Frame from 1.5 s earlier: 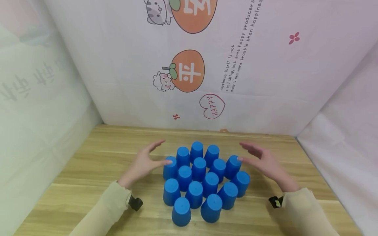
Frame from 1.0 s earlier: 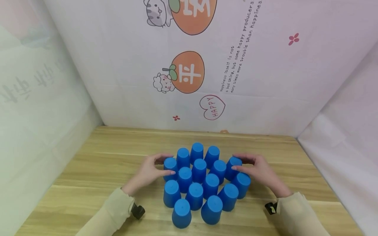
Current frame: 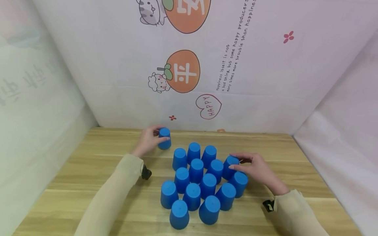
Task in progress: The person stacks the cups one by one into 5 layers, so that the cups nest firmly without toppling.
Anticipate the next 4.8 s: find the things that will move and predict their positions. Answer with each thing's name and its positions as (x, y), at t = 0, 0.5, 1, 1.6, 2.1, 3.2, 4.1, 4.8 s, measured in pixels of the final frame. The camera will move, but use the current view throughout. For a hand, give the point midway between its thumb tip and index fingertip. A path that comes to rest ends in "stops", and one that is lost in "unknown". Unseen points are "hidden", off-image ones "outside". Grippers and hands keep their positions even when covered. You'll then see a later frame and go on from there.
blue plastic cup: (230, 167) (230, 166) (231, 135) (192, 124) (180, 136) (178, 141) stops
left hand: (171, 132) (169, 131) (169, 132) (169, 132) (168, 132) (166, 125) (184, 154) (186, 154)
right hand: (234, 161) (234, 161) (238, 130) (199, 118) (184, 130) (200, 104) (222, 144) (213, 150)

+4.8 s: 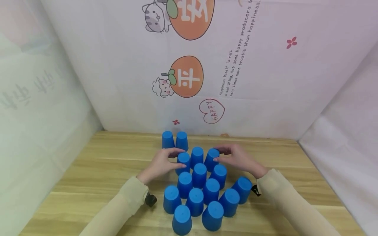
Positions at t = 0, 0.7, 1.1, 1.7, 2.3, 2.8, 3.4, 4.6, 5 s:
blue plastic cup: (183, 163) (181, 135) (188, 122) (193, 129) (195, 139) stops
blue plastic cup: (211, 159) (212, 159) (212, 160) (212, 160) (212, 160) (212, 160) (212, 160) (218, 139) (213, 140)
left hand: (189, 158) (184, 132) (188, 119) (194, 125) (199, 135) (201, 137) (203, 136) (204, 153) (203, 153)
right hand: (217, 154) (216, 153) (215, 153) (216, 153) (215, 153) (216, 153) (216, 153) (224, 134) (218, 133)

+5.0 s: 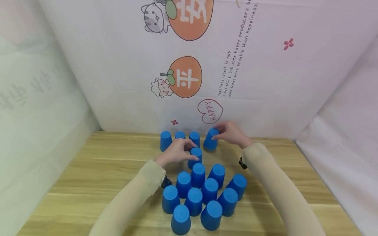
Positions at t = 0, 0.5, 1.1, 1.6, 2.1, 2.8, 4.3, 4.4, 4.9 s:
blue plastic cup: (237, 186) (237, 186) (237, 186) (237, 186) (237, 186) (237, 185) (224, 144) (223, 144) (221, 144)
right hand: (216, 133) (212, 137) (217, 129) (235, 132) (242, 158) (241, 181) (228, 138) stops

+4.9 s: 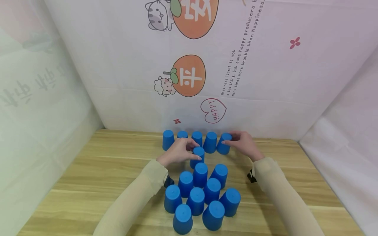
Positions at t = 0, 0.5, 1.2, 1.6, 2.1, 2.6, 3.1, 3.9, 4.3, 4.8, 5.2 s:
blue plastic cup: (198, 157) (198, 156) (198, 157) (198, 156) (198, 157) (196, 153) (183, 127) (175, 126) stops
blue plastic cup: (220, 174) (220, 174) (220, 174) (220, 174) (220, 176) (220, 176) (220, 175) (220, 175) (220, 175) (224, 147) (229, 126)
left hand: (204, 152) (204, 152) (204, 152) (205, 152) (205, 153) (201, 148) (186, 123) (179, 120) (179, 121) (178, 121) (173, 120)
right hand: (228, 138) (235, 132) (230, 154) (223, 169) (222, 171) (222, 171) (222, 171) (223, 170) (223, 170) (231, 142) (237, 120)

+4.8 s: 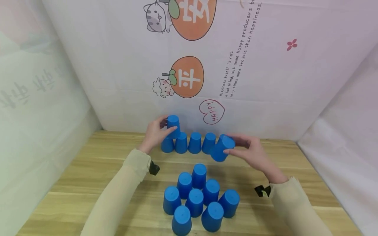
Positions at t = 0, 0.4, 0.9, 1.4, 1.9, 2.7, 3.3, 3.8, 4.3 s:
blue plastic cup: (223, 148) (227, 127) (224, 125) (221, 128) stops
left hand: (177, 122) (172, 121) (173, 137) (178, 160) (181, 172) (180, 193) stops
right hand: (229, 143) (235, 121) (228, 119) (225, 122) (225, 121) (236, 124) (238, 150) (231, 175) (232, 193)

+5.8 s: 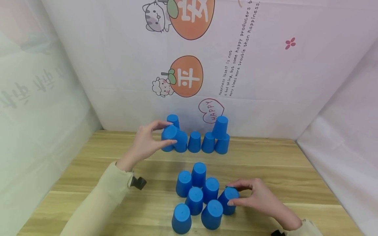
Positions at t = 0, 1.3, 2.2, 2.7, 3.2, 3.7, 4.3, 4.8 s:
blue plastic cup: (171, 136) (189, 123) stops
blue plastic cup: (229, 201) (229, 201) (229, 200) (231, 195) (237, 166) (229, 146) (218, 120) (209, 113)
left hand: (177, 132) (193, 117) (193, 119) (195, 115) (194, 138) (188, 159) (190, 174) (191, 178)
right hand: (232, 193) (232, 193) (232, 194) (236, 188) (244, 161) (238, 142) (228, 115) (215, 106)

